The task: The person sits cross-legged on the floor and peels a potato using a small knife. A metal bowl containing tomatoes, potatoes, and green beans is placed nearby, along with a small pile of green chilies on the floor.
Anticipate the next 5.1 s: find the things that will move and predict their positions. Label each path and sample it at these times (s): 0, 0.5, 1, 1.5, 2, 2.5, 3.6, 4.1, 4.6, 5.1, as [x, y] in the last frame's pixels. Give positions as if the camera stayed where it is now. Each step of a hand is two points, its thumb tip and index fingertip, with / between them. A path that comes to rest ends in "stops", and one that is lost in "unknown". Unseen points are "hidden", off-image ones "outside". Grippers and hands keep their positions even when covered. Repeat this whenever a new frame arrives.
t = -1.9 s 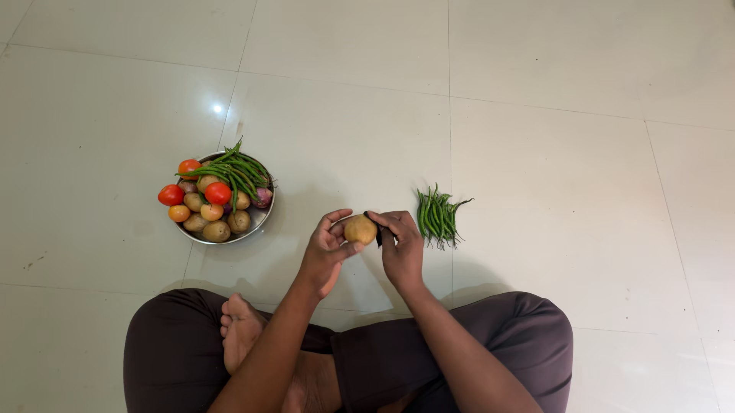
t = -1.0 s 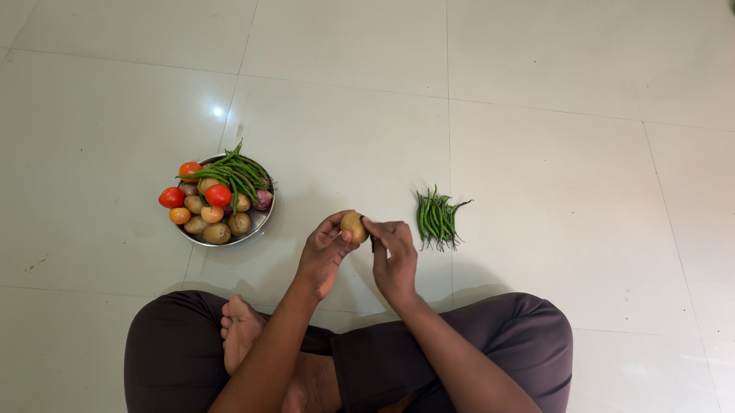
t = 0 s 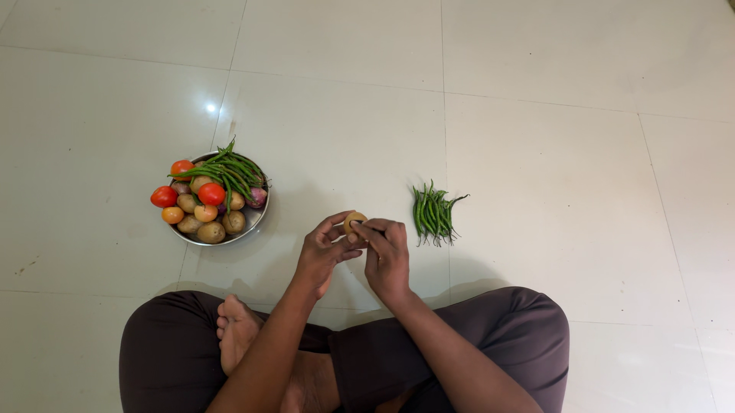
yellow-brown potato: [354, 224] [345, 221] [348, 224] [358, 227] [366, 232] [355, 231] [350, 225] [351, 230] [347, 223] [364, 235]
small black scrubbing cloth: [358, 224] [369, 233] [357, 223] [375, 228] [383, 226] [370, 229] [386, 223] [358, 225] [353, 232] [382, 228]
left hand: [355, 235]/[352, 215] [334, 218]/[352, 211] [337, 220]/[353, 219] [359, 235]/[358, 220] [362, 250]/[363, 218] [363, 248]/[355, 215] [355, 241]/[346, 209] [357, 245]/[347, 212] [353, 240]/[349, 207] [362, 255]/[358, 215]
right hand: [372, 238]/[356, 224] [376, 236]/[361, 217] [371, 239]/[357, 221] [379, 228]/[368, 212] [385, 226]/[369, 213] [379, 234]/[363, 216] [393, 219]/[379, 209] [376, 234]/[359, 221] [364, 245]/[346, 233] [382, 225]/[365, 215]

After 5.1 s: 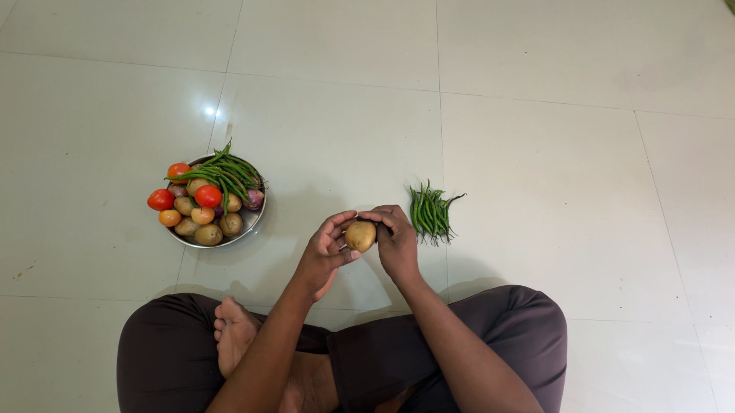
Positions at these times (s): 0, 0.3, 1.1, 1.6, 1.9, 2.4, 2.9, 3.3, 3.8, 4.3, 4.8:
yellow-brown potato: [361, 235] [350, 224] [342, 222] [359, 236] [345, 224] [359, 233] [352, 222] [356, 229] [356, 233] [356, 227] [346, 218]
small black scrubbing cloth: [379, 227] [375, 230] [363, 240] [377, 231] [351, 224] [377, 228] [374, 229] [372, 230] [372, 228] [382, 219] [352, 226]
left hand: [359, 255]/[355, 215] [350, 239]/[347, 209] [333, 221]/[342, 207] [353, 237]/[358, 218] [334, 220]/[345, 215] [353, 240]/[355, 218] [347, 234]/[351, 211] [357, 244]/[354, 215] [358, 251]/[356, 217] [356, 249]/[358, 212] [342, 229]/[344, 208]
right hand: [379, 224]/[361, 215] [371, 231]/[357, 219] [367, 234]/[356, 220] [377, 228]/[359, 214] [365, 238]/[352, 224] [377, 225]/[360, 211] [373, 233]/[357, 219] [376, 226]/[361, 212] [376, 225]/[360, 213] [389, 217]/[376, 205] [365, 241]/[349, 227]

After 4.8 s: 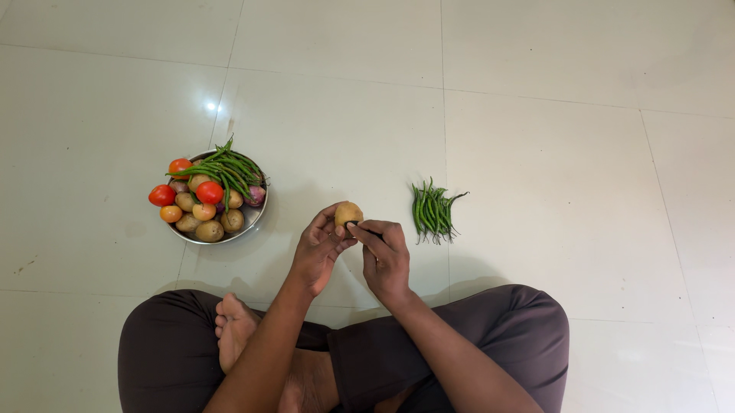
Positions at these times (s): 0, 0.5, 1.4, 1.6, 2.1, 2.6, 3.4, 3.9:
yellow-brown potato: [348, 216] [346, 222] [347, 223] [349, 226] [355, 228] [359, 233] [356, 223] [346, 220]
small black scrubbing cloth: [354, 224] [354, 222] hidden hidden [371, 232] [375, 227] [374, 226] [367, 235]
left hand: [344, 227]/[345, 206] [337, 222]/[343, 211] [343, 222]/[345, 217] [345, 225]/[347, 220] [352, 230]/[355, 215] [361, 240]/[358, 219] [356, 242]/[354, 207] [352, 239]/[339, 204]
right hand: [367, 239]/[351, 225] [367, 237]/[354, 222] [370, 237]/[353, 225] [371, 237]/[355, 223] [375, 230]/[360, 215] [376, 226]/[360, 213] [379, 225]/[365, 208] [372, 235]/[359, 217]

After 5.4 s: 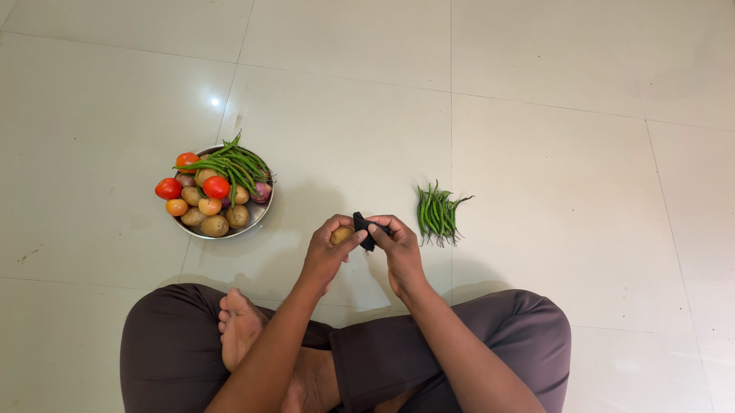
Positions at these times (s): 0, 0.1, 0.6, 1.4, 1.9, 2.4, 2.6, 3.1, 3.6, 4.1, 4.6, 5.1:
yellow-brown potato: [341, 236] [342, 236] [345, 241] [354, 237] [357, 229] [358, 231] [361, 233] [361, 235] [362, 235] [361, 231] [359, 232] [367, 234]
small black scrubbing cloth: [365, 231] [365, 231] [373, 234] [385, 225] [372, 230] [367, 229] [378, 229] [377, 231] [379, 231] [374, 230] [368, 225] [382, 231]
left hand: [364, 233]/[358, 231] [364, 234]/[357, 231] [364, 237]/[361, 236] [345, 230]/[362, 222] [356, 227]/[359, 215] [358, 230]/[359, 222] [361, 230]/[363, 223] [359, 229]/[363, 225] [360, 229]/[364, 227] [364, 243]/[363, 223] [360, 233]/[364, 223] [366, 240]/[368, 222]
right hand: [373, 227]/[367, 224] [371, 227]/[366, 223] [370, 230]/[366, 225] [383, 225]/[383, 217] [376, 237]/[366, 220] [376, 234]/[366, 220] [380, 229]/[370, 213] [379, 231]/[366, 215] [379, 229]/[366, 214] [381, 234]/[366, 216] [379, 236]/[364, 224] [386, 226]/[373, 214]

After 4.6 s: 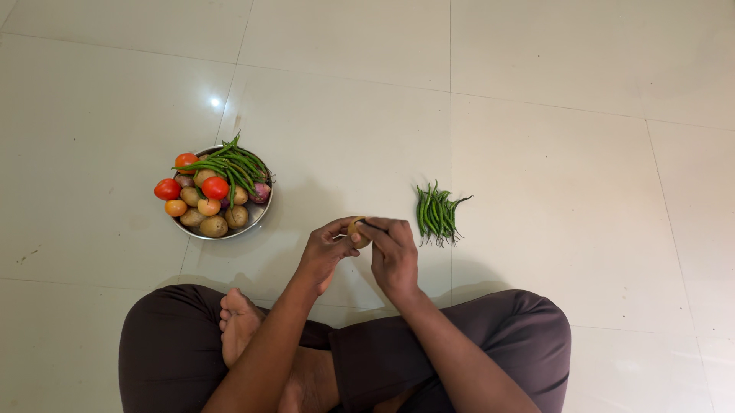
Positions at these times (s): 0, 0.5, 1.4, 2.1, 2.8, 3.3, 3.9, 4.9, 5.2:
small black scrubbing cloth: [366, 225] [380, 231] [361, 226] [363, 222] [358, 226] [380, 228] [377, 233] [381, 240] [379, 232]
left hand: [359, 233]/[362, 223] [364, 240]/[367, 222] [355, 231]/[351, 206] [360, 235]/[354, 208] [361, 237]/[355, 208] [362, 253]/[364, 212] [363, 250]/[360, 216] [361, 233]/[357, 213] [363, 244]/[358, 213]

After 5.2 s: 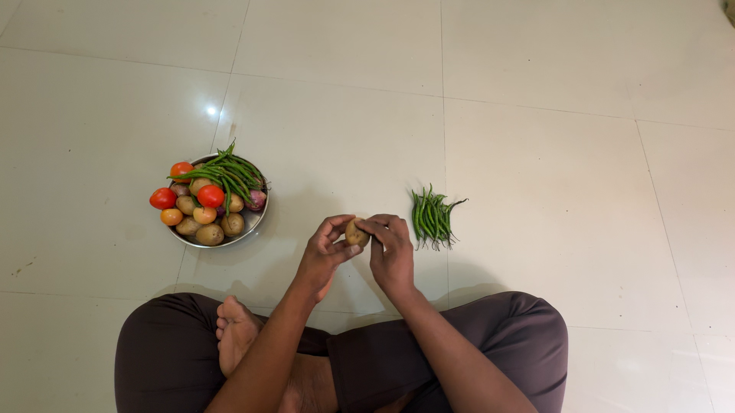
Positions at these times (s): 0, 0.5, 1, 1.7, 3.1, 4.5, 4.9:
left hand: [359, 249]/[354, 218] [359, 240]/[356, 219] [364, 258]/[361, 225] [360, 253]/[359, 220] [349, 234]/[348, 219] [361, 249]/[354, 218] [363, 252]/[360, 222]

